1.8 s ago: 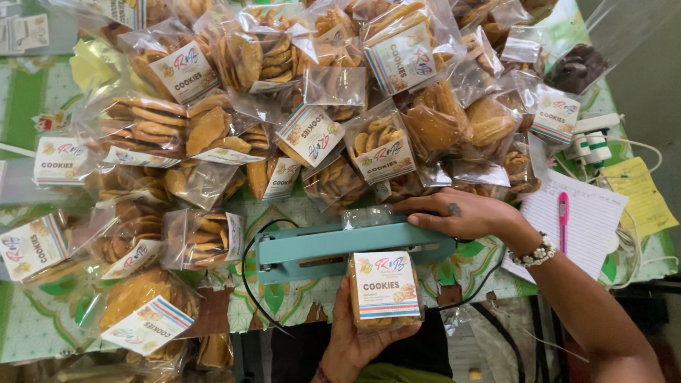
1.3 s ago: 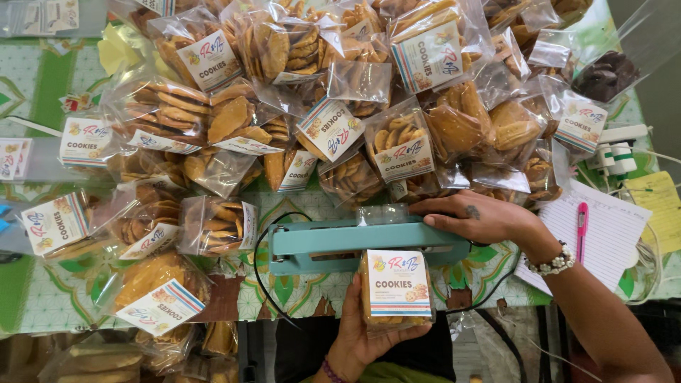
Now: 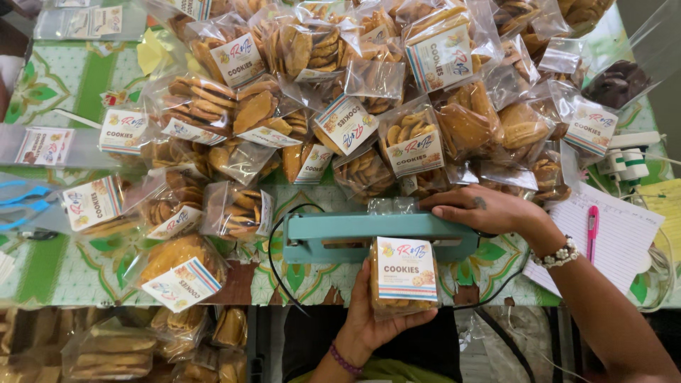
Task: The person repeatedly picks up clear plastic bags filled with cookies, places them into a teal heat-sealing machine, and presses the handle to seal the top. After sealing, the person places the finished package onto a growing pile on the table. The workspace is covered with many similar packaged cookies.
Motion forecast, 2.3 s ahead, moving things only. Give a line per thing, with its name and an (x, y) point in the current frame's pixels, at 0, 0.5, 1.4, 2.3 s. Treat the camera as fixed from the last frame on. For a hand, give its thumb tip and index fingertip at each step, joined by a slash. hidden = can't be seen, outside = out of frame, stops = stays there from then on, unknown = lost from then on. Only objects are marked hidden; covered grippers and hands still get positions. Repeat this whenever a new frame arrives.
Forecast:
labeled bag of cookies: (404, 273) (398, 284) (369, 295) (361, 298)
left hand: (363, 260)/(412, 257) (357, 273)/(406, 266) (364, 304)/(367, 294) outside
right hand: (434, 213)/(422, 204) (435, 206)/(412, 181) (377, 299)/(373, 295) (362, 327)/(361, 276)

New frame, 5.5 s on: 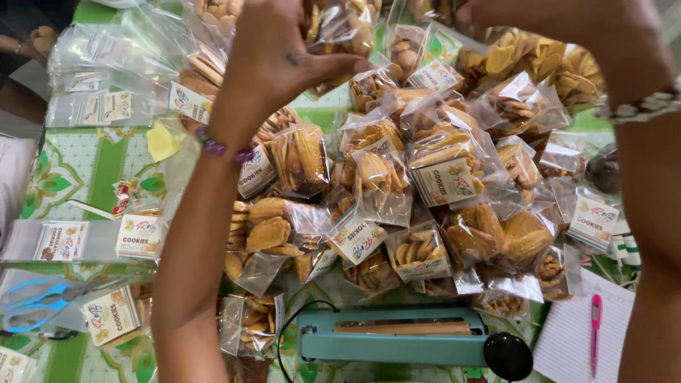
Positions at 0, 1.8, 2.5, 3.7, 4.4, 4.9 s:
clear bag of yellow cookie pieces: (340, 30) (440, 376) outside outside outside outside
left hand: (363, 73)/(330, 25) outside/(396, 303) outside outside outside outside
right hand: (457, 13)/(462, 5) outside/(591, 374) outside outside outside outside

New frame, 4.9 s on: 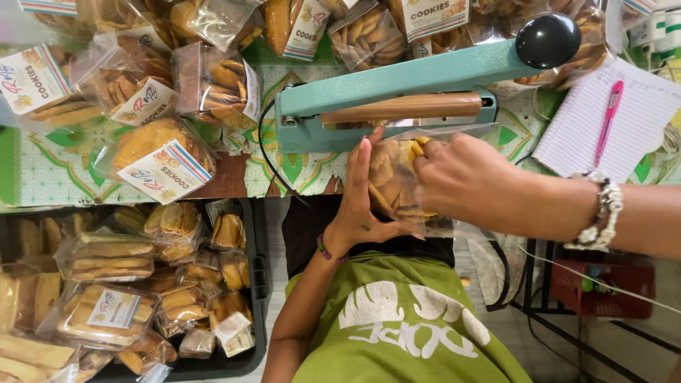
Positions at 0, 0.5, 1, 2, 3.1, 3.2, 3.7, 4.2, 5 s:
clear bag of yellow cookie pieces: (404, 181) (403, 177) (406, 175) (412, 172) (425, 176) (429, 172) (422, 176) (418, 190) (410, 188)
left hand: (421, 231)/(363, 142) (420, 233)/(360, 138) (418, 234)/(358, 137) (422, 235)/(364, 135) (392, 222)/(366, 132) (376, 210)/(369, 130) (385, 148)/(386, 129) (390, 146)/(389, 141) (379, 163)/(383, 155)
right hand: (455, 191)/(454, 179) (436, 181)/(421, 167) (443, 183)/(437, 181) (453, 165)/(452, 157) (479, 175)/(474, 164) (548, 123)/(541, 117) (460, 150)/(445, 129) (461, 144)/(462, 136) (449, 166)/(448, 156)

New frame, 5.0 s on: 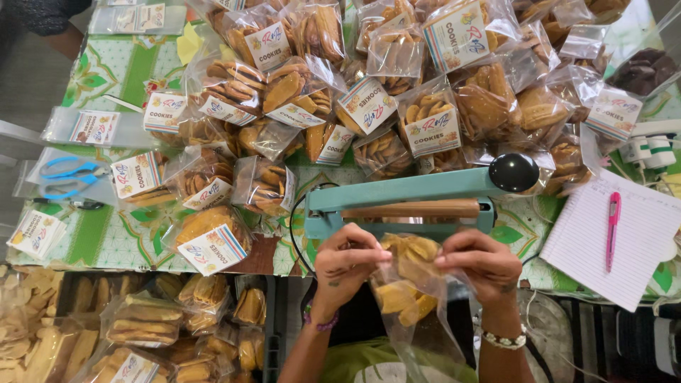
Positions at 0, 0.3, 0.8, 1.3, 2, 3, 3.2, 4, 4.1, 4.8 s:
clear bag of yellow cookie pieces: (410, 279) (404, 276) (407, 268) (404, 261) (405, 259) (405, 265) stops
left hand: (384, 256)/(385, 249) (377, 240)/(382, 233) (388, 280)/(381, 241) (394, 273)/(393, 246) (399, 270)/(399, 251) (393, 279)/(387, 253) (400, 291)/(393, 258) (390, 256)/(388, 253) (387, 256)/(383, 255) (388, 255)/(378, 266)
right hand: (444, 262)/(441, 253) (442, 247)/(439, 239) (455, 288)/(444, 240) (423, 274)/(431, 250) (426, 268)/(422, 255) (427, 277)/(427, 255) (425, 278)/(420, 255) (425, 262)/(420, 248) (423, 260)/(425, 252) (426, 258)/(435, 256)

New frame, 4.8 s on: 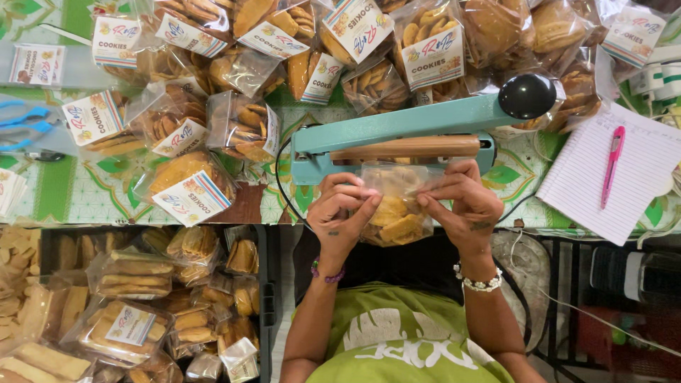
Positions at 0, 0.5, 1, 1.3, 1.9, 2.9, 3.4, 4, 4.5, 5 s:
clear bag of yellow cookie pieces: (396, 207) (397, 205) (392, 207) (396, 208) (413, 205) (403, 213) (393, 222) (388, 229) (393, 215) (399, 205)
left hand: (378, 195)/(367, 207) (380, 208)/(345, 199) (378, 196)/(358, 183) (398, 206)/(386, 178) (420, 202)/(415, 195) (405, 206)/(405, 193) (395, 213)/(385, 162) (398, 212)/(397, 199) (395, 201)/(393, 182) (385, 192)/(370, 158)
right hand: (418, 198)/(428, 194) (434, 200)/(469, 172) (428, 194)/(443, 168) (423, 191)/(438, 162) (430, 206)/(427, 193) (423, 205)/(408, 171) (425, 202)/(428, 189) (407, 219)/(408, 192) (405, 199)/(400, 162) (421, 187)/(411, 171)

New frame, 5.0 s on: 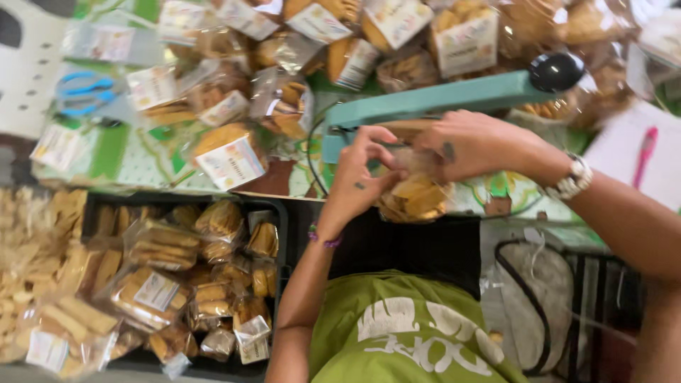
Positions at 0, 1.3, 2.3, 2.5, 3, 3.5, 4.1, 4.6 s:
teal heat sealer: (426, 115) (426, 115) (426, 115) (426, 115) (426, 115) (416, 126) (418, 120) (424, 108)
clear bag of yellow cookie pieces: (415, 189) (503, 225) (435, 195) (433, 200) (429, 206) (440, 199) (437, 197) (439, 190)
left hand: (402, 176)/(390, 142) (457, 196)/(492, 209) (391, 182)/(424, 190) (391, 187)/(424, 194) (389, 190)/(424, 199) (396, 179)/(429, 183) (393, 177)/(426, 180) (394, 171)/(428, 176)
right hand: (438, 173)/(429, 157) (517, 165)/(515, 158) (438, 125)/(425, 125) (436, 127)/(423, 129) (429, 126)/(425, 126) (431, 121)/(430, 119) (431, 111)/(422, 110) (409, 95)/(416, 101)

